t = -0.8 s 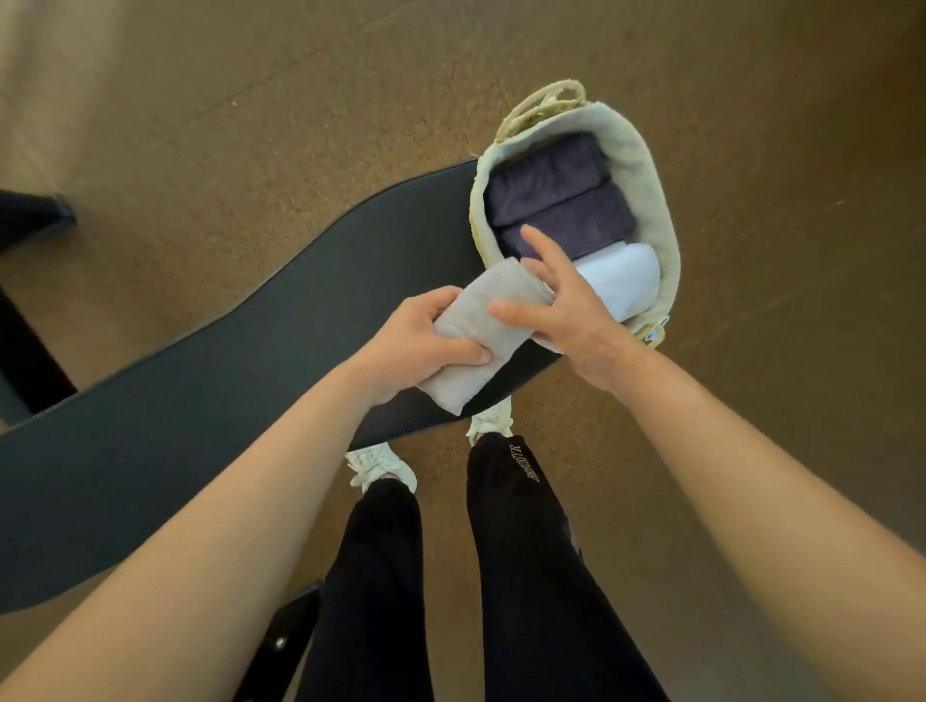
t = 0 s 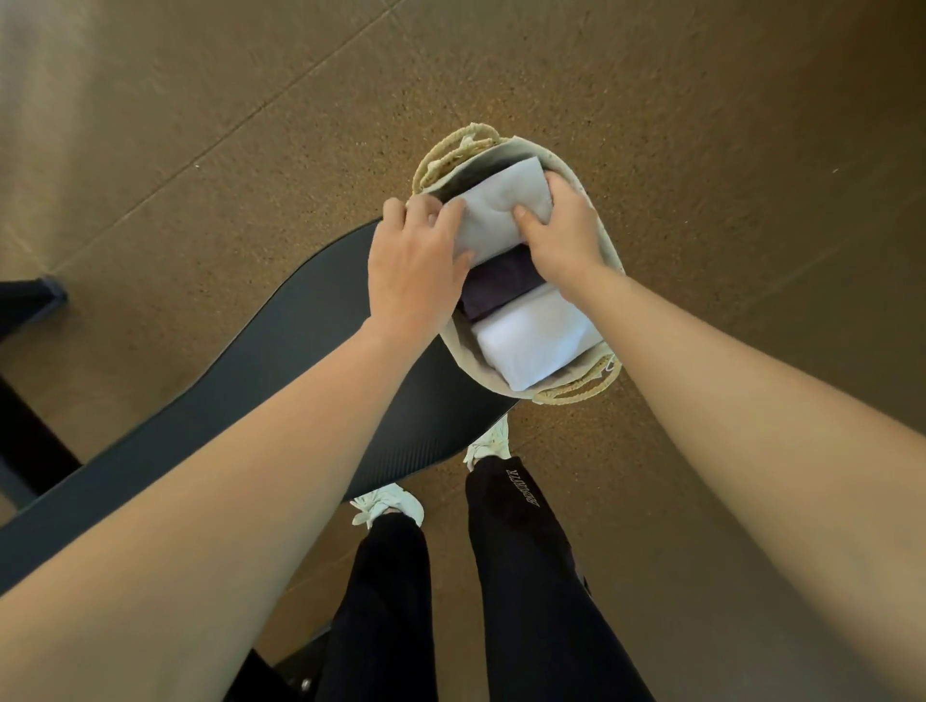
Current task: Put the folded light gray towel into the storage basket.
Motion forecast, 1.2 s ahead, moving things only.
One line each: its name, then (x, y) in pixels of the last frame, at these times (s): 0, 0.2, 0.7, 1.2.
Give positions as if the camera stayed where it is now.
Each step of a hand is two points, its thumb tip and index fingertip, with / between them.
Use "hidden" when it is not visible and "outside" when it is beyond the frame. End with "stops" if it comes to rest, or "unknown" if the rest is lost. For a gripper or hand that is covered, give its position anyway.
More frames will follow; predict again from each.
left hand: (459, 250)/(449, 208) (461, 290)/(478, 235) (466, 292)/(467, 231) (481, 280)/(471, 213)
right hand: (517, 205)/(526, 177) (515, 200)/(533, 188) (507, 282)/(498, 208) (511, 276)/(491, 198)

